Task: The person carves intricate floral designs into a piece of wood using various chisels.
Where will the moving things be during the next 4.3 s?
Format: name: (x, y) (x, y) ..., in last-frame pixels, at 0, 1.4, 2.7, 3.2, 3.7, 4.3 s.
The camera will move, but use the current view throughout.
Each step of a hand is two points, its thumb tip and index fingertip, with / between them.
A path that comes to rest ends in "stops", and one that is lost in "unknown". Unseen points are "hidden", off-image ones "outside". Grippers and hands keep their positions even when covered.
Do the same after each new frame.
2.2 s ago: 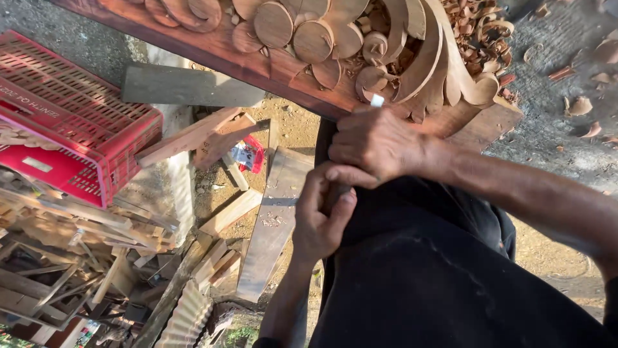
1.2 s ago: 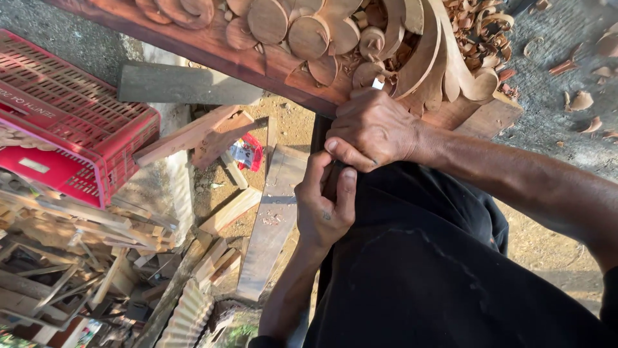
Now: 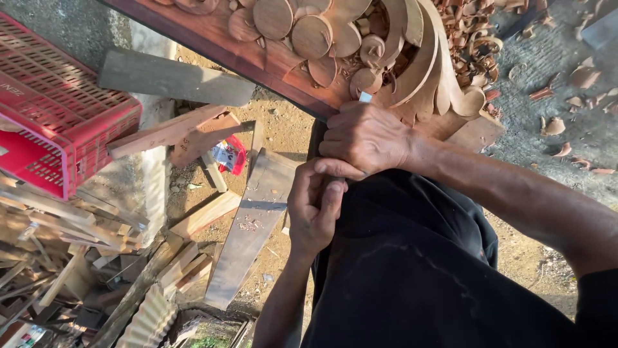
wood chisel with dark handle: (341, 150) (326, 115) (334, 131) (336, 128) (340, 118) (354, 118)
left hand: (336, 182)/(335, 166) (319, 143)/(320, 140) (325, 178)/(314, 164) (325, 158)/(319, 155) (331, 149)/(328, 144) (341, 155)/(337, 143)
right hand: (319, 171)/(344, 154) (303, 123)/(326, 124) (311, 126)/(331, 123) (312, 139)/(330, 129) (321, 117)/(343, 122) (330, 111)/(347, 117)

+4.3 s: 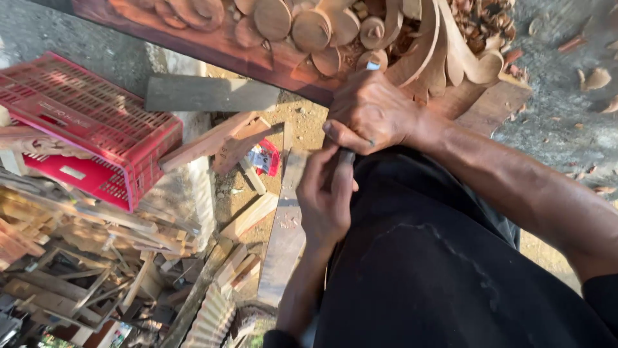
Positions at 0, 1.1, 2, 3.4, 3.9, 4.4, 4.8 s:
wood chisel with dark handle: (353, 130) (341, 138) (356, 132) (356, 135) (361, 154) (355, 128) (358, 121)
left hand: (345, 168)/(341, 156) (333, 170)/(323, 146) (355, 164)/(351, 152) (327, 208)/(323, 218) (354, 185)/(352, 160) (344, 158)/(343, 149) (355, 156)/(351, 146)
right hand: (328, 129)/(347, 130) (316, 146)/(338, 137) (339, 137)/(359, 134) (344, 118)/(365, 117) (343, 160)/(369, 155) (329, 134)/(347, 127) (338, 119)/(361, 122)

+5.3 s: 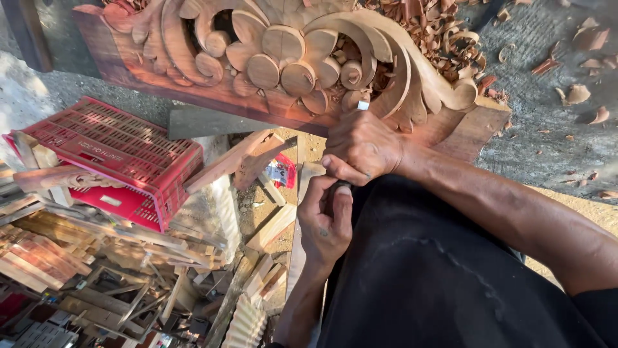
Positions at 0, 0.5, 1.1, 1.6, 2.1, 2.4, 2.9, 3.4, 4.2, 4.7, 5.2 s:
wood chisel with dark handle: (347, 158) (354, 158) (362, 161) (364, 151) (366, 152) (367, 153) (382, 228) (317, 196) (314, 171) (311, 172) (311, 163)
left hand: (344, 189)/(342, 182) (350, 188)/(348, 183) (355, 190)/(355, 185) (362, 180)/(359, 177) (364, 185)/(362, 177) (360, 179)/(355, 170) (372, 257)/(373, 241) (321, 224)/(320, 208) (324, 198)/(320, 189) (319, 197)/(315, 185) (318, 193)/(320, 187)
right hand: (329, 164)/(350, 161) (338, 166)/(358, 160) (349, 164)/(369, 158) (349, 160)/(364, 153) (355, 160)/(369, 150) (353, 160)/(361, 153) (370, 236)/(371, 225) (299, 219)/(303, 197) (289, 201)/(309, 190) (286, 194)/(305, 184) (288, 184)/(303, 178)

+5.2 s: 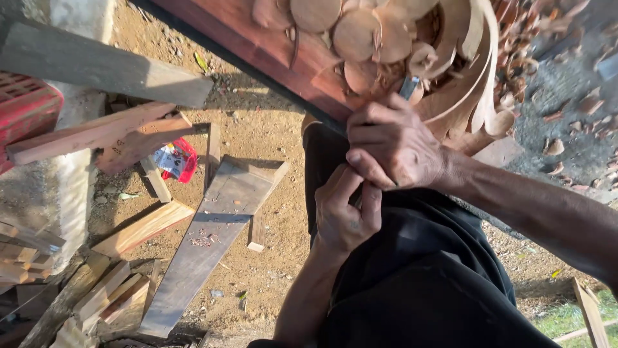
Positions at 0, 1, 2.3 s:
wood chisel with dark handle: (380, 143) (384, 141) (367, 157)
left hand: (376, 182)/(376, 176) (380, 173)/(383, 163) (366, 191)/(362, 176)
right hand: (349, 164)/(361, 159) (357, 156)/(379, 149) (333, 177)/(357, 172)

